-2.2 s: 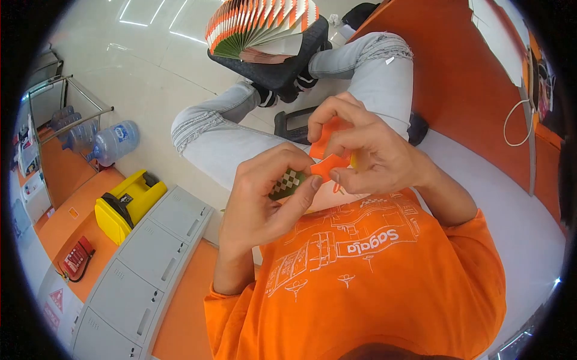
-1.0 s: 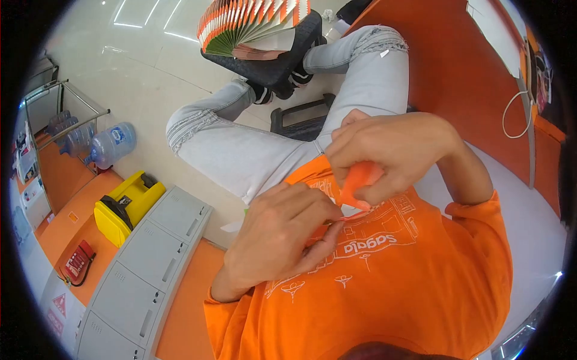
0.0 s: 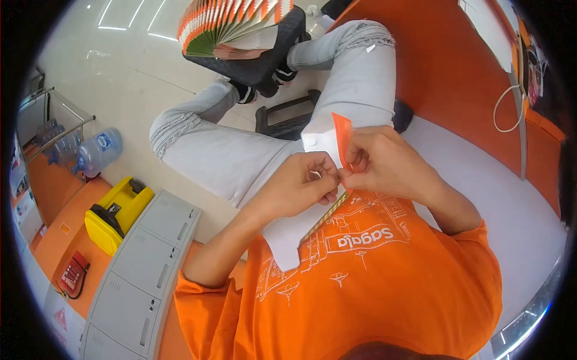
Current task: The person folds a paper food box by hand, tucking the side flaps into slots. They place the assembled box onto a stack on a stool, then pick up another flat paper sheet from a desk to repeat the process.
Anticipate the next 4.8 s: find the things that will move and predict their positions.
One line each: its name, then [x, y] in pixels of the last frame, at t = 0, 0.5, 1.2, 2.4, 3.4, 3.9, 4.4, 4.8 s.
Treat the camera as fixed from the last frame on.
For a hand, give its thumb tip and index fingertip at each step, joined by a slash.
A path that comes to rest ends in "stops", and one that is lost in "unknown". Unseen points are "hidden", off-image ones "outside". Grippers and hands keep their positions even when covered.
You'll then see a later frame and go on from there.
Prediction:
orange and green paper food box: [317, 184] [317, 178] [308, 181] [289, 162] [262, 167] [267, 190] [274, 200] [275, 199]
left hand: [338, 183]/[335, 187] [332, 173]/[331, 176] [327, 170]/[328, 168] [310, 165]/[310, 144] [278, 169]/[278, 169] [264, 151]/[263, 145] [264, 169]/[262, 166] [264, 169]/[261, 165]
right hand: [350, 172]/[359, 163] [350, 175]/[354, 175] [344, 171]/[342, 170] [319, 169]/[316, 151] [288, 165]/[285, 157] [271, 150]/[267, 144] [271, 166]/[273, 161] [273, 172]/[277, 165]

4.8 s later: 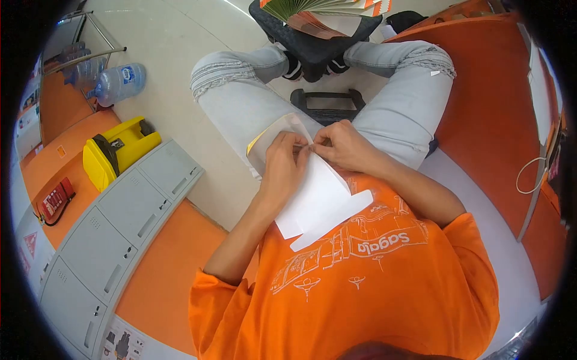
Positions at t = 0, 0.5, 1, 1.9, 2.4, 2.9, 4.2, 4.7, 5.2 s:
orange and green paper food box: [307, 180] [316, 177] [300, 140] [363, 124] [382, 95] [387, 88] [375, 108] [377, 92] [370, 106]
left hand: [306, 146]/[303, 141] [302, 131]/[300, 123] [277, 129]/[267, 121] [328, 95]/[323, 98] [331, 98]/[330, 97] [357, 113]/[352, 109] [357, 110]/[363, 83] [353, 92]/[371, 71] [343, 73]/[346, 57]
right hand: [315, 152]/[319, 147] [309, 131]/[307, 126] [347, 108]/[338, 99] [365, 89]/[368, 71] [376, 107]/[401, 84] [384, 111]/[382, 97] [372, 107]/[364, 82] [382, 96]/[386, 83] [362, 78]/[362, 74]

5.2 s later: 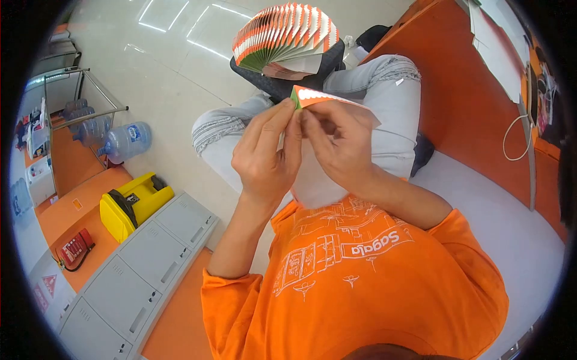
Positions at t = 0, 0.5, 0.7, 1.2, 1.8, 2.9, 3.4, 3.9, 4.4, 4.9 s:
orange and green paper food box: [320, 135] [301, 152] [303, 153] [296, 143] [300, 139] [300, 135] [294, 133] [289, 137] [275, 146] [286, 135]
left hand: [295, 116]/[291, 105] [259, 113]/[256, 106] [252, 120]/[248, 115] [297, 131]/[301, 131] [319, 145]/[315, 136] [321, 145]/[318, 134] [311, 146]/[313, 133] [313, 143]/[315, 127] [308, 149]/[308, 132] [310, 142]/[309, 132]
right hand: [308, 116]/[308, 113] [311, 169]/[292, 129] [334, 133]/[341, 123] [330, 138]/[326, 129] [333, 135]/[332, 128] [333, 140]/[339, 136] [330, 143]/[335, 139] [331, 152]/[329, 139] [329, 147]/[326, 135] [325, 152]/[325, 137]

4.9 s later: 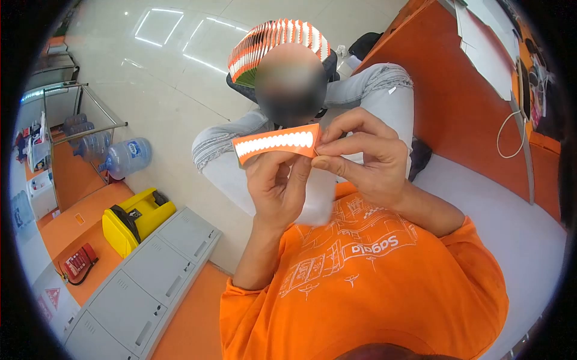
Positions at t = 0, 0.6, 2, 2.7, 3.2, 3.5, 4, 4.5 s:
orange and green paper food box: [284, 153] [306, 149] [303, 186] [364, 157] [363, 73] [341, 47] [314, 44] [319, 44]
stack of folded paper boxes: [279, 49] [279, 49] [279, 49] [279, 49] [279, 49] [276, 60] [283, 57] [289, 54]
left hand: [307, 158]/[305, 149] [308, 150]/[315, 144] [251, 148]/[263, 123] [337, 111]/[328, 132] [338, 59]/[324, 43] [215, 62]/[228, 64] [229, 58]/[246, 58] [232, 54]/[247, 56]
right hand: [321, 167]/[320, 154] [316, 159]/[315, 125] [320, 153]/[320, 144] [380, 91]/[373, 104] [343, 100]/[355, 60] [313, 77]/[312, 51] [277, 79]/[267, 70] [269, 85]/[262, 75]

